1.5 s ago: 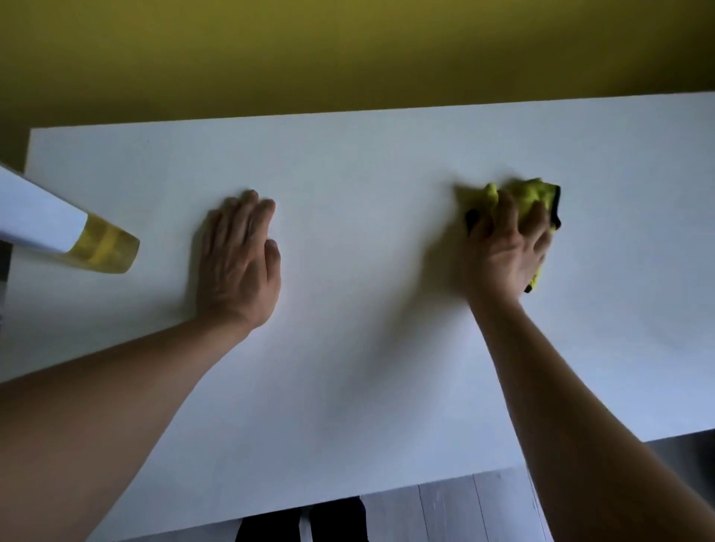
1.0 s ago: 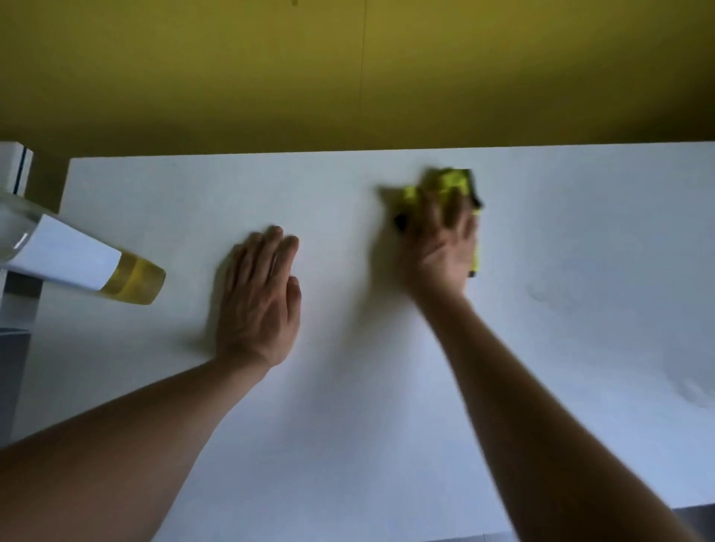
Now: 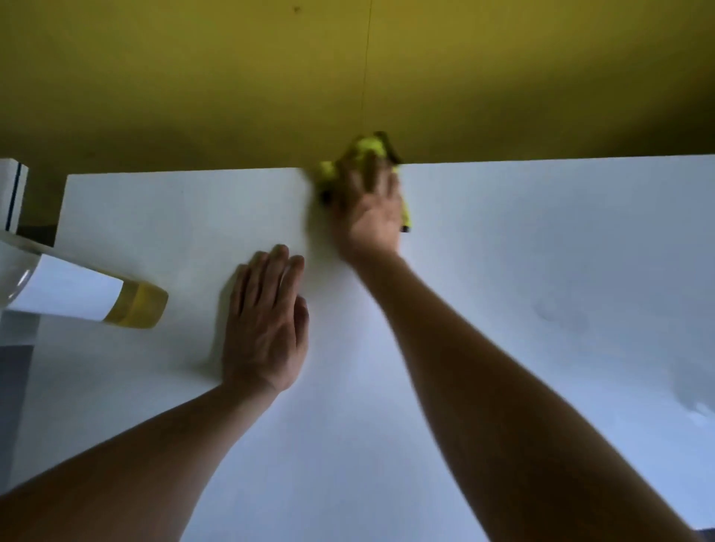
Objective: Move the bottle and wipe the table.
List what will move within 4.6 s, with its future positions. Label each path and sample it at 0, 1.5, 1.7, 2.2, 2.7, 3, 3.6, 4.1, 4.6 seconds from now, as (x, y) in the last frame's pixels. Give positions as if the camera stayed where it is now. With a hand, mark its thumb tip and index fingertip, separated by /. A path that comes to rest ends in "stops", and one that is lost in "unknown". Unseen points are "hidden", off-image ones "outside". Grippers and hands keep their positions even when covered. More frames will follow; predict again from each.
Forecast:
yellow-green cleaning cloth with black trim: (365, 179) (434, 406) (615, 420) (524, 492) (658, 444) (591, 408) (538, 385) (646, 332) (701, 297)
left hand: (294, 297)/(290, 257) (353, 332)/(356, 300) (450, 394)/(457, 350) (467, 402)/(476, 354) (461, 393)/(467, 344) (459, 390)/(464, 342) (461, 383)/(455, 328) (464, 337)/(460, 288) (461, 335)/(458, 288)
right hand: (344, 196)/(350, 158) (401, 435)/(407, 391) (577, 432)/(594, 388) (490, 520)/(494, 469) (616, 443)/(646, 411) (554, 424)/(568, 386) (504, 400)/(510, 361) (606, 335)/(630, 305) (673, 290)/(692, 267)

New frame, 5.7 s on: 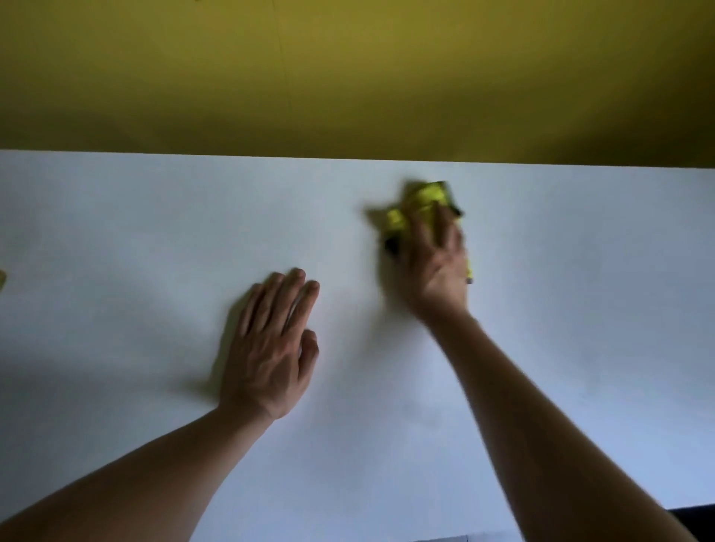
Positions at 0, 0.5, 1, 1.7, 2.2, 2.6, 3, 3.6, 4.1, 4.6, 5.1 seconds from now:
yellow-green cleaning cloth with black trim: (427, 227) (326, 187) (406, 176) (477, 228) (456, 217) (562, 186) (476, 198) (548, 230) (636, 261) (579, 287) (492, 353)
left hand: (306, 329)/(307, 282) (302, 329)/(306, 282) (304, 328)/(307, 282) (306, 329)/(309, 282) (412, 305)/(409, 262) (431, 311)/(432, 267) (432, 309)/(432, 268) (426, 307)/(419, 260) (423, 305)/(418, 259) (422, 303)/(419, 259) (427, 307)/(421, 262)
right hand: (402, 241)/(416, 206) (300, 211)/(302, 179) (382, 185)/(399, 155) (448, 240)/(461, 209) (431, 230)/(436, 200) (540, 192)/(553, 164) (457, 212)/(463, 181) (523, 237)/(539, 208) (611, 259)/(627, 236) (544, 295)/(559, 263) (457, 374)/(468, 337)

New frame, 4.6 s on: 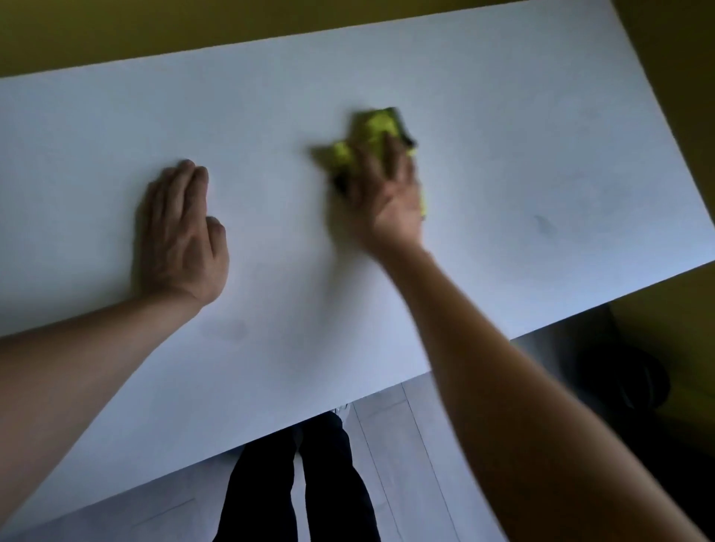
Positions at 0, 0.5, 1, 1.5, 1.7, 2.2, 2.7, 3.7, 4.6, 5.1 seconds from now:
yellow-green cleaning cloth with black trim: (378, 160) (287, 251) (367, 269) (471, 268) (407, 301) (504, 285) (443, 297) (638, 208) (502, 130) (542, 80)
left hand: (204, 217)/(192, 170) (207, 220)/(196, 172) (225, 219)/(229, 181) (304, 266)/(314, 227) (305, 266)/(315, 226) (303, 268)/(311, 227) (401, 217)/(401, 177) (401, 198)/(399, 156) (385, 196)/(381, 152) (386, 195)/(378, 150)
right hand: (342, 177)/(356, 139) (249, 281)/(257, 240) (338, 286)/(354, 246) (442, 278)/(456, 243) (376, 318)/(393, 277) (477, 304)/(490, 267) (417, 324)/(421, 282) (614, 211)/(625, 185) (477, 142)/(488, 111) (522, 81)/(535, 54)

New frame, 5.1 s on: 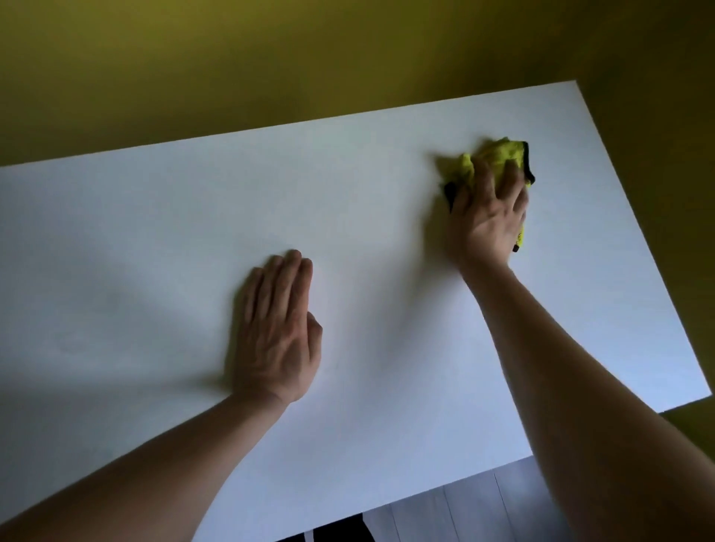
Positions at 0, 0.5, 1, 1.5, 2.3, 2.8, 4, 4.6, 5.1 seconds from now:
yellow-green cleaning cloth with black trim: (492, 186) (411, 174) (354, 138) (432, 113) (545, 111) (594, 136) (566, 238) (498, 295) (541, 317)
left hand: (301, 311)/(298, 260) (300, 312)/(299, 265) (337, 255)/(334, 212) (336, 253)/(337, 211) (338, 252)/(336, 215) (417, 259)/(415, 214) stops
right hand: (468, 187)/(486, 158) (383, 189)/(394, 153) (329, 165)/(328, 133) (406, 124)/(422, 91) (523, 113)/(545, 87) (573, 139)/(584, 112) (543, 254)/(549, 222) (469, 316)/(473, 279) (503, 335)/(522, 298)

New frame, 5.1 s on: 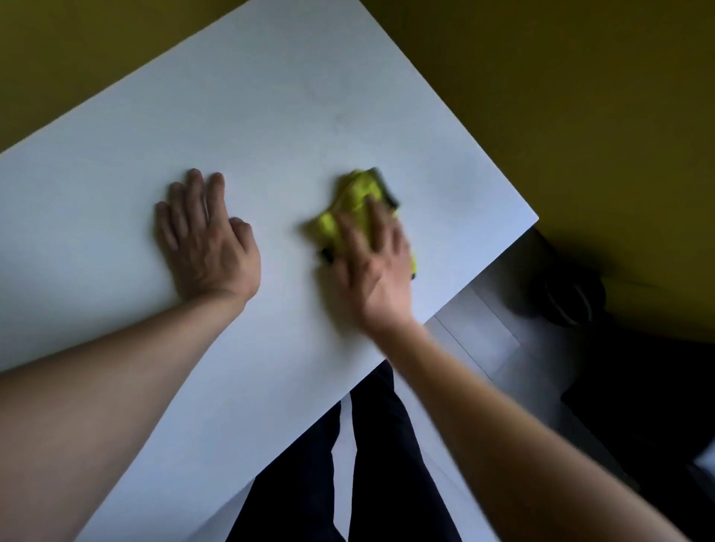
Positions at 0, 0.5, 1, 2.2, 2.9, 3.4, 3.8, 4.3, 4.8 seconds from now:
yellow-green cleaning cloth with black trim: (364, 224) (504, 191) (419, 275) (360, 16) (414, 73) (392, 51) (430, 94) (499, 175) (463, 136)
left hand: (225, 220)/(208, 177) (226, 220)/(210, 178) (324, 240)/(314, 198) (333, 153)/(317, 107) (330, 151)/(314, 104) (329, 151)/(314, 103) (330, 149)/(314, 99) (330, 149)/(313, 99) (333, 150)/(319, 108)
right hand: (337, 255)/(343, 214) (486, 206)/(493, 171) (400, 302)/(399, 266) (327, 2)/outside (392, 65)/(409, 56) (369, 39)/(384, 24) (407, 89)/(423, 73) (476, 169)/(488, 148) (445, 130)/(462, 119)

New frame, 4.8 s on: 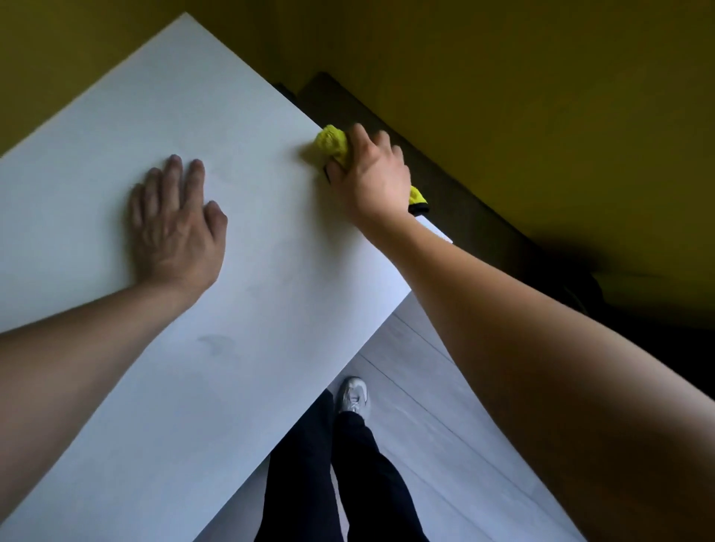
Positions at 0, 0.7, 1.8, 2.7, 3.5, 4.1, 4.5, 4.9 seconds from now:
yellow-green cleaning cloth with black trim: (355, 165) (412, 277) (325, 373) (340, 359) (301, 401) (206, 515) outside (186, 536)
left hand: (208, 206)/(189, 164) (211, 385)/(214, 326) (210, 383)/(216, 324) (205, 390)/(215, 332) outside/(50, 494) outside/(47, 499) outside/(47, 501) outside
right hand: (331, 163)/(352, 147) (395, 276)/(436, 271) (306, 379)/(359, 365) (316, 364)/(367, 359) (281, 412)/(326, 406) (181, 528)/(233, 509) outside outside/(218, 531)

